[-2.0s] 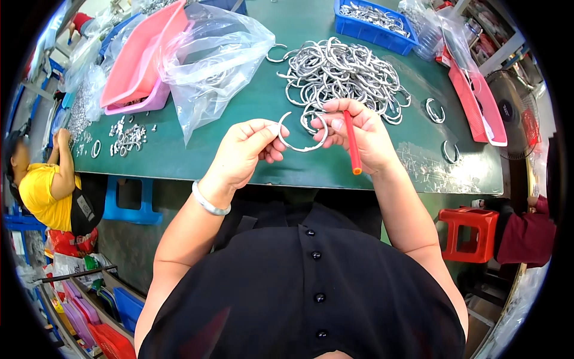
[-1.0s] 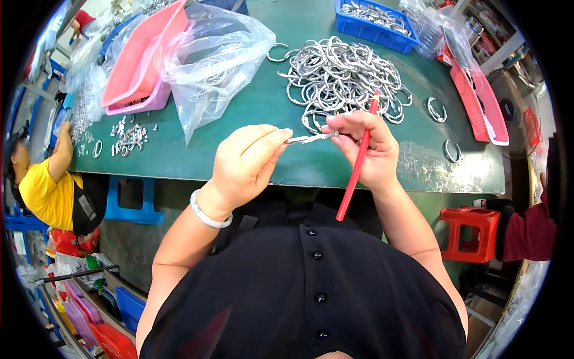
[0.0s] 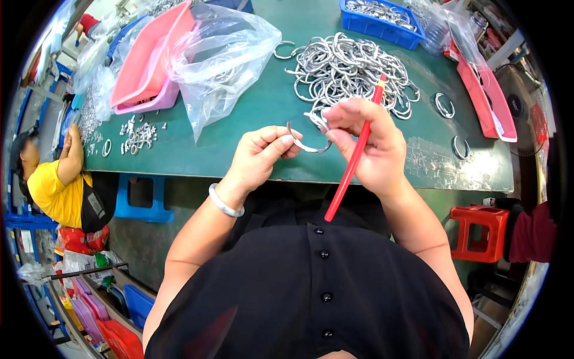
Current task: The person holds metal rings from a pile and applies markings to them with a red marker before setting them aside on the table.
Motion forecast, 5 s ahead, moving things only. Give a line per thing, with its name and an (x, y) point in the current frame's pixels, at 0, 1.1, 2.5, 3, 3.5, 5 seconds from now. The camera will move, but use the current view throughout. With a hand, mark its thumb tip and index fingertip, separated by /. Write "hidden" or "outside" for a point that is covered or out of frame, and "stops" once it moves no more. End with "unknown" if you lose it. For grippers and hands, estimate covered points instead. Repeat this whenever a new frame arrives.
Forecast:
red marking pencil: (357, 151) (364, 153) (374, 153) (379, 150) (350, 140) (370, 153)
open silver metal ring: (309, 137) (275, 130) (251, 126) (196, 40) hidden hidden
left hand: (289, 137)/(299, 139) (282, 122)/(292, 127) (268, 116)/(280, 122) (188, 47)/(192, 51) (267, 96)/(268, 82) (296, 132)/(304, 132)
right hand: (332, 134)/(341, 102) (338, 136)/(339, 109) (352, 133)/(356, 110) (361, 132)/(366, 112) (348, 133)/(344, 123) (341, 133)/(338, 119)

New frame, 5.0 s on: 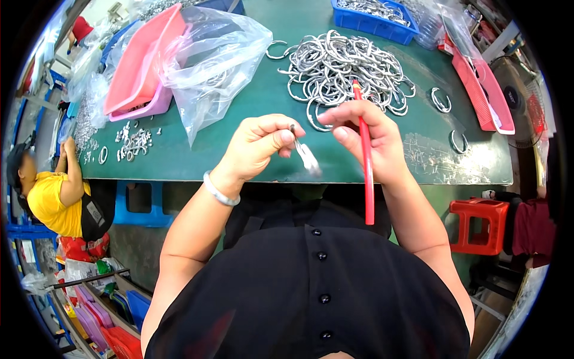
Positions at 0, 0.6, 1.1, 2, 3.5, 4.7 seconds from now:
red marking pencil: (367, 153) (363, 137) (366, 133) (362, 134) (359, 146) (344, 148)
open silver metal ring: (306, 153) (303, 128) (307, 129) (307, 132) (302, 127) (301, 125)
left hand: (291, 133)/(299, 133) (269, 119)/(294, 125) (279, 126)/(288, 129) (280, 125)/(288, 133) (275, 130)/(282, 129) (274, 122)/(282, 125)
right hand: (337, 133)/(333, 119) (324, 115)/(326, 103) (328, 117)/(330, 107) (327, 120)/(330, 114) (329, 129)/(330, 107) (324, 138)/(323, 108)

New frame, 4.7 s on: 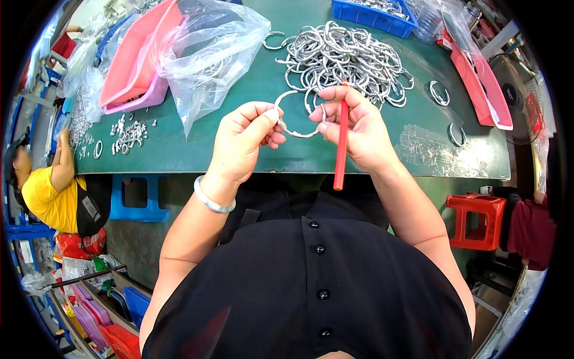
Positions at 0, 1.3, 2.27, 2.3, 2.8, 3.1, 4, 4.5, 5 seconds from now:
red marking pencil: (343, 137) (357, 158) (372, 152) (375, 151) (443, 142) (465, 153) (418, 78) outside (67, 241)
open silver metal ring: (300, 114) (299, 126) (317, 120) (320, 119) (314, 122) (331, 116) (208, 107) (116, 137) (88, 299)
bunch of small silver metal pieces: hidden hidden hidden hidden hidden hidden (363, 48) (184, 9) (71, 255)
left hand: (272, 111)/(280, 114) (274, 129)/(278, 117) (292, 119)/(296, 111) (294, 119)/(298, 111) (300, 119)/(305, 118) (305, 116)/(311, 116) (189, 113)/(197, 109) (104, 150)/(110, 146) (90, 308)/(92, 305)
right hand: (323, 127)/(321, 97) (334, 137)/(337, 121) (351, 137)/(366, 114) (353, 137)/(369, 114) (446, 130)/(456, 116) (474, 148)/(476, 143) (378, 48)/(378, 37) (198, 1)/outside (71, 252)/(66, 245)

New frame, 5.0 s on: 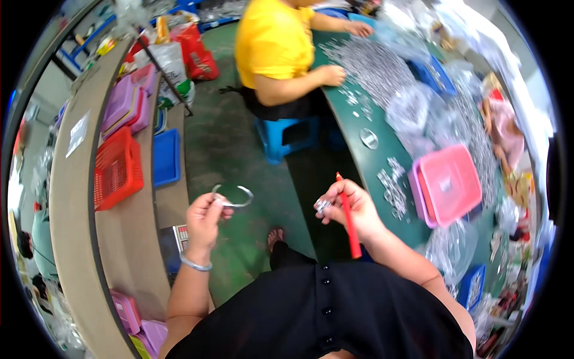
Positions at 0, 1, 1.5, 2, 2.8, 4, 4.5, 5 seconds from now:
red marking pencil: (348, 215) (192, 86) (195, 28) (243, 11) outside (401, 6) (428, 23) (438, 33)
open silver metal ring: (232, 197) (146, 139) (137, 66) (183, 14) outside outside outside (417, 6)
bunch of small silver metal pieces: (322, 207) hidden hidden hidden outside (401, 6) (428, 23) (437, 33)
left hand: (220, 202)/(226, 203) (141, 143)/(139, 146) (139, 73)/(137, 74) (180, 14)/(178, 15) outside outside outside (416, 5)/(415, 4)
right hand: (328, 210)/(331, 199) (188, 86)/(191, 81) (193, 29)/(197, 27) (242, 12)/(245, 10) outside (400, 5)/(403, 7) (428, 22)/(430, 24) (438, 33)/(439, 34)

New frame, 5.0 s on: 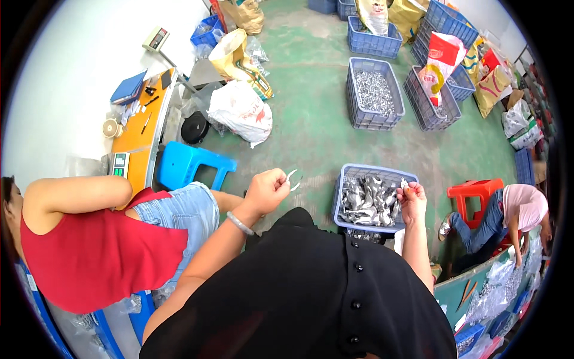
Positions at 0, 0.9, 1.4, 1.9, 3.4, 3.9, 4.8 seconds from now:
red marking pencil: (409, 190) (304, 27) (243, 33) (279, 65) (161, 347) outside outside
open silver metal ring: (291, 180) (273, 60) (284, 87) hidden outside outside outside
bunch of small silver metal pieces: (404, 185) (298, 30) hidden hidden hidden hidden hidden
left hand: (286, 184)/(281, 185) (271, 60)/(269, 63) (282, 87)/(284, 89) (317, 100)/(323, 104) outside outside outside
right hand: (406, 186)/(410, 183) (302, 29)/(301, 26) (246, 30)/(246, 29) (276, 65)/(276, 63) outside outside outside

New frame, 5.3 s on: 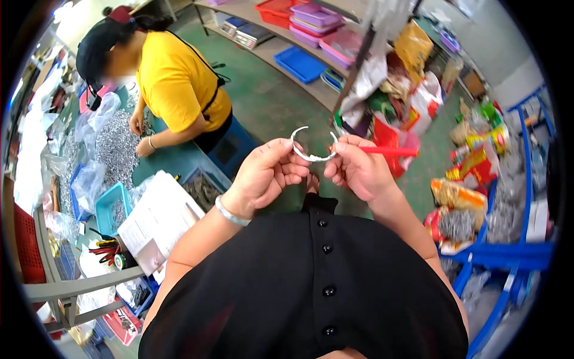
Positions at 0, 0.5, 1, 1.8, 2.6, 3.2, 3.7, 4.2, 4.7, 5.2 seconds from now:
red marking pencil: (380, 150) (317, 14) outside outside (113, 29) (100, 48) (103, 50) (112, 49) stops
open silver metal ring: (314, 144) (276, 22) outside (165, 4) (109, 41) (102, 53) (101, 55) (113, 55) stops
left hand: (284, 139)/(299, 147) (258, 23)/(267, 27) outside (160, 8)/(165, 7) (107, 45)/(109, 43) (100, 55)/(103, 53) (99, 57)/(101, 56) (112, 57)/(113, 56) stops
right hand: (340, 143)/(334, 150) (291, 18)/(290, 22) outside outside (110, 37)/(112, 37) (100, 52)/(102, 51) (101, 55)/(103, 55) (112, 54)/(114, 53) stops

